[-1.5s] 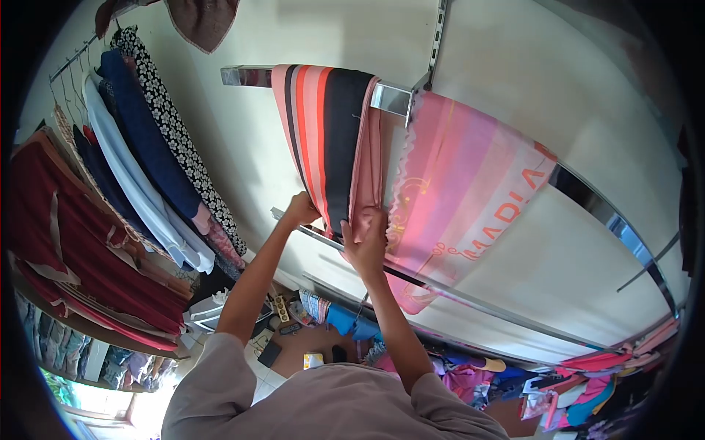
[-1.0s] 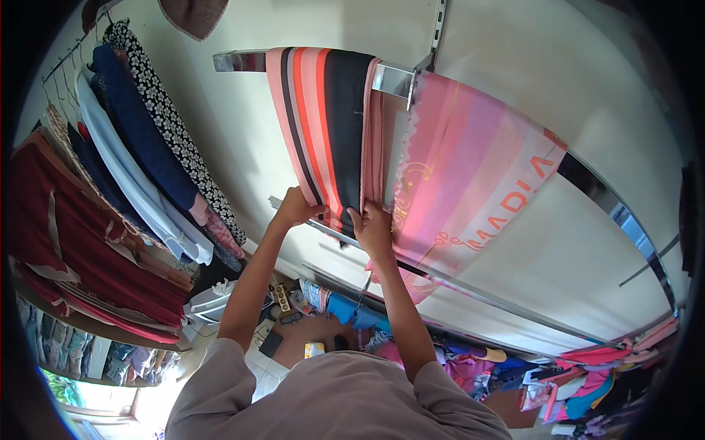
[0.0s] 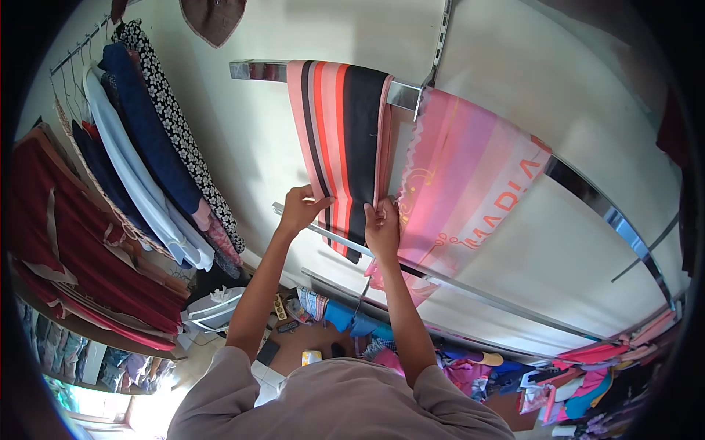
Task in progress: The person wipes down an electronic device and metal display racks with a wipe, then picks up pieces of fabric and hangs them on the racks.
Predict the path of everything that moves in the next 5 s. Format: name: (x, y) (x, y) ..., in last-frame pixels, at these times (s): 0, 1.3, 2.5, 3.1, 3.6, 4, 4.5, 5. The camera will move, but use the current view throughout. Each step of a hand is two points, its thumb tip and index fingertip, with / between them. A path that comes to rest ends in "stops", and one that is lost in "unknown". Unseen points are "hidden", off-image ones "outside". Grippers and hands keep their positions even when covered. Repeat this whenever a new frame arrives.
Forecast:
pink, orange and black striped scarf: (342, 148) (316, 153) (342, 163) (327, 154) (335, 154) (348, 168) stops
pastel pink scarf with lettering: (463, 187) (455, 201) (475, 215) (482, 232) (486, 235) (486, 225) (488, 234) (496, 236)
chrome display rail: (571, 181) (595, 202) (602, 210) (593, 197) (604, 207) (612, 216) stops
left hand: (331, 199)/(326, 194) (253, 58)/(258, 67) (321, 116)/(315, 135) (357, 222)/(337, 204) (352, 226)/(338, 209) (323, 157)/(307, 139) (338, 209)/(331, 200) (336, 216)/(319, 223)
right hand: (363, 207)/(371, 209) (542, 135)/(551, 158) (564, 150)/(565, 171) (569, 160)/(567, 184) (582, 166)/(580, 184) (583, 160)/(581, 181) (577, 165)/(577, 171) (585, 171)/(583, 189)

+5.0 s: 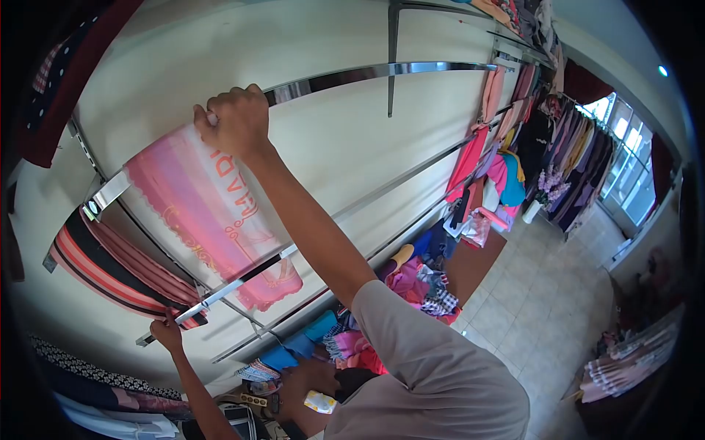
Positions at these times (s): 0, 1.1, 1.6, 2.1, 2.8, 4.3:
pastel pink scarf with lettering: (209, 214) (190, 206) stops
bright pink floral scarf: hidden hidden hidden hidden (340, 347) (271, 368)
chrome display rail: (281, 95) (234, 111) stops
left hand: (167, 308)/(167, 323) (167, 312)/(146, 313) (173, 300)/(159, 318) (248, 367)/(228, 375) (334, 414)/(332, 421) (285, 381)/(273, 377)
right hand: (201, 110)/(217, 119) (190, 134)/(197, 109) (197, 140)/(201, 113) (206, 168)/(214, 128) (363, 365)/(360, 356) (266, 371)/(264, 370)

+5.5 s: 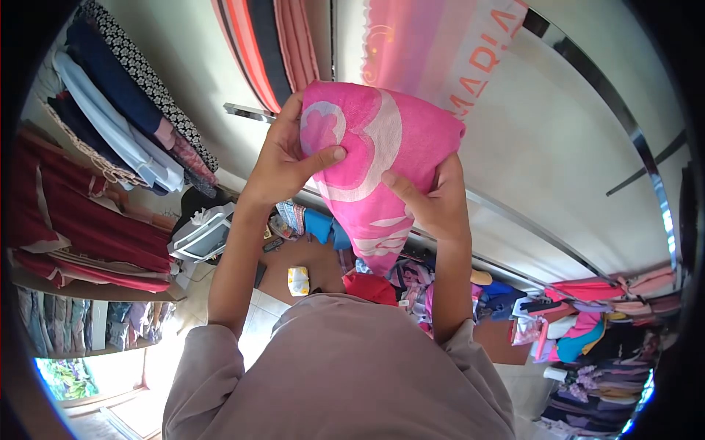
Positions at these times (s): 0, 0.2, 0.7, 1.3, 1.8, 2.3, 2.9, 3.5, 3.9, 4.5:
pastel pink scarf with lettering: (430, 46) (430, 46) (430, 46) (430, 46) (430, 46) (430, 46) (418, 83) (379, 82) (361, 56) (361, 56)
bright pink floral scarf: (377, 165) (401, 152) (431, 153) (544, 109) (508, 121) (503, 130) (507, 126) (502, 131) (496, 137) (509, 128)
left hand: (347, 146)/(332, 91) (368, 131)/(358, 81) (412, 124)/(398, 60) unknown
right hand: (383, 173)/(405, 130) (411, 176)/(433, 131) (461, 181)/(481, 147) unknown

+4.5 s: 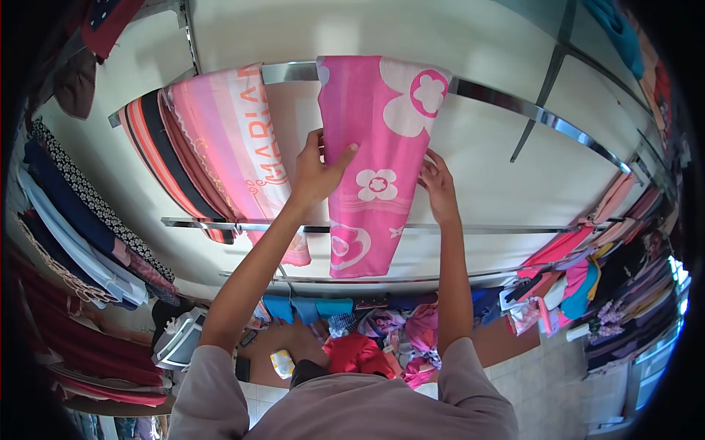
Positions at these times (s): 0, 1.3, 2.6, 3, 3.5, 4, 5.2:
bright pink floral scarf: (377, 159) (373, 151) (374, 144) (374, 147) (360, 157) (340, 156) (288, 199)
left hand: (354, 146)/(333, 135) (337, 196)/(330, 190) (335, 190)/(314, 202) (339, 191)/(329, 184) (305, 123)/(301, 123) (323, 176)/(305, 164) (281, 379)/(269, 375)
right hand: (420, 170)/(425, 148) (365, 208)/(377, 204) (375, 193)/(383, 195) (391, 188)/(405, 179) (317, 89)/(326, 55) (289, 96)/(287, 58) (352, 403)/(365, 402)

